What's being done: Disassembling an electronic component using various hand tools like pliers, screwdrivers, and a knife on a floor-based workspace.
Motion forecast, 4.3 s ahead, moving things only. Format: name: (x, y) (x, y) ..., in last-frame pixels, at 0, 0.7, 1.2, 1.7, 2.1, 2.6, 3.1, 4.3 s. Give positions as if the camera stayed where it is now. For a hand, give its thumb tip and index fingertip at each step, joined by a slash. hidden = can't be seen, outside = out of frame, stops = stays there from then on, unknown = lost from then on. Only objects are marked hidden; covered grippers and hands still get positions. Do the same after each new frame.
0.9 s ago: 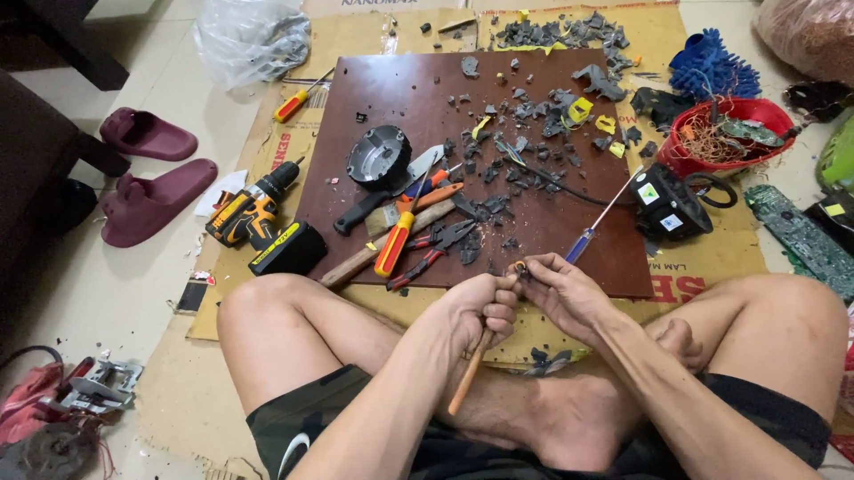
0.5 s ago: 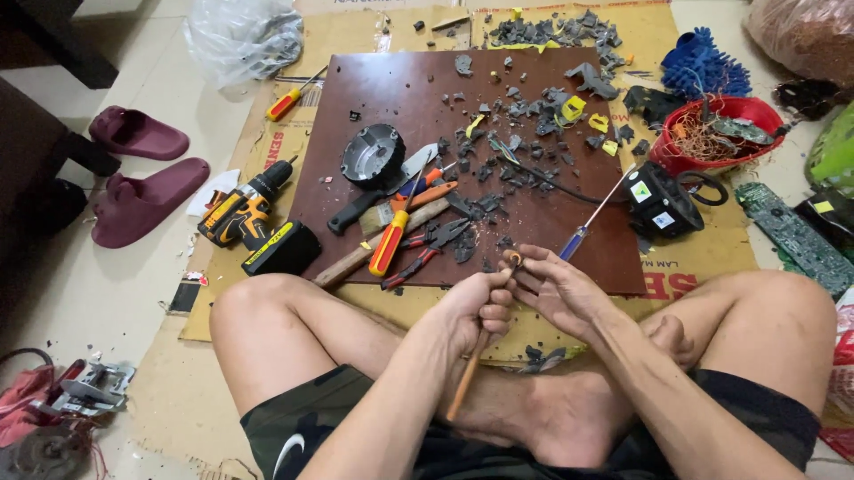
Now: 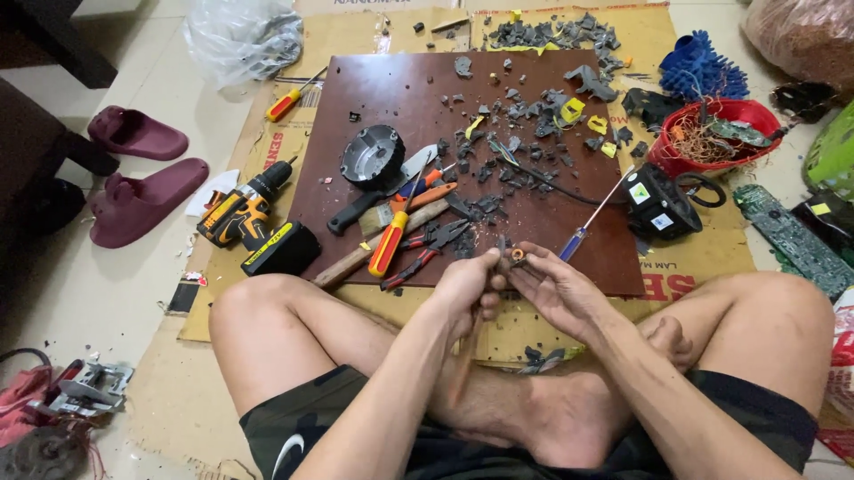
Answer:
wooden-handled knife: (474, 333) (479, 308) (446, 331) (456, 324) (481, 342) (477, 309) (486, 334) (475, 277)
left hand: (496, 251)/(509, 266) (506, 278)/(499, 290) (498, 285)/(481, 298) (515, 281)/(498, 294) (517, 274)/(525, 288) (508, 272)/(497, 292) (502, 259)/(511, 270) (494, 265)/(483, 282)
right hand: (528, 260)/(521, 244) (526, 262)/(520, 252) (522, 264)/(517, 258) (528, 264)/(524, 260) (528, 259)/(525, 254) (527, 261)/(523, 256) (538, 259)/(535, 256) (525, 265)/(518, 260)

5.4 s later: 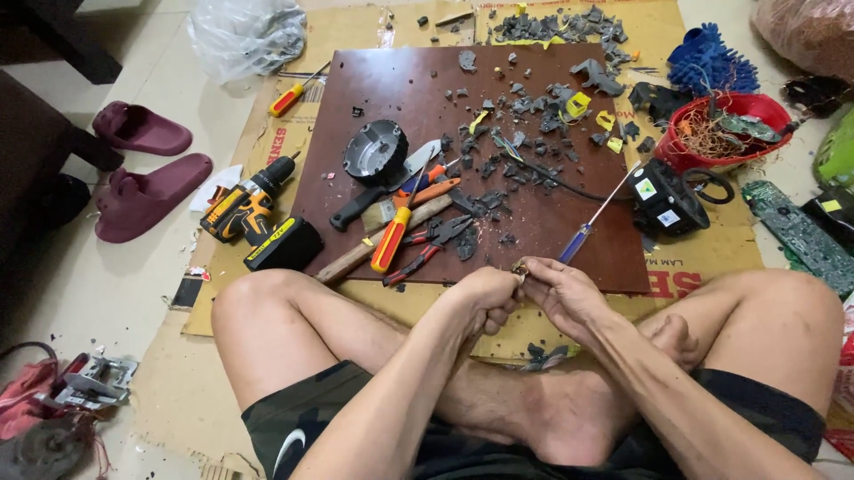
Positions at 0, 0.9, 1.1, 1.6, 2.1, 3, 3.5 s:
wooden-handled knife: (472, 336) (449, 319) (448, 330) (477, 339) (487, 285) (489, 276) (461, 307)
left hand: (521, 283)/(523, 296) (502, 290)/(498, 305) (502, 290)/(498, 304) (519, 286)/(522, 304) (499, 264)/(500, 293) (512, 274)/(502, 266) (476, 265)/(455, 253)
right hand: (526, 261)/(523, 258) (515, 267)/(507, 270) (515, 264)/(507, 267) (521, 266)/(510, 268) (540, 254)/(522, 260) (516, 269)/(510, 259) (524, 267)/(524, 264)

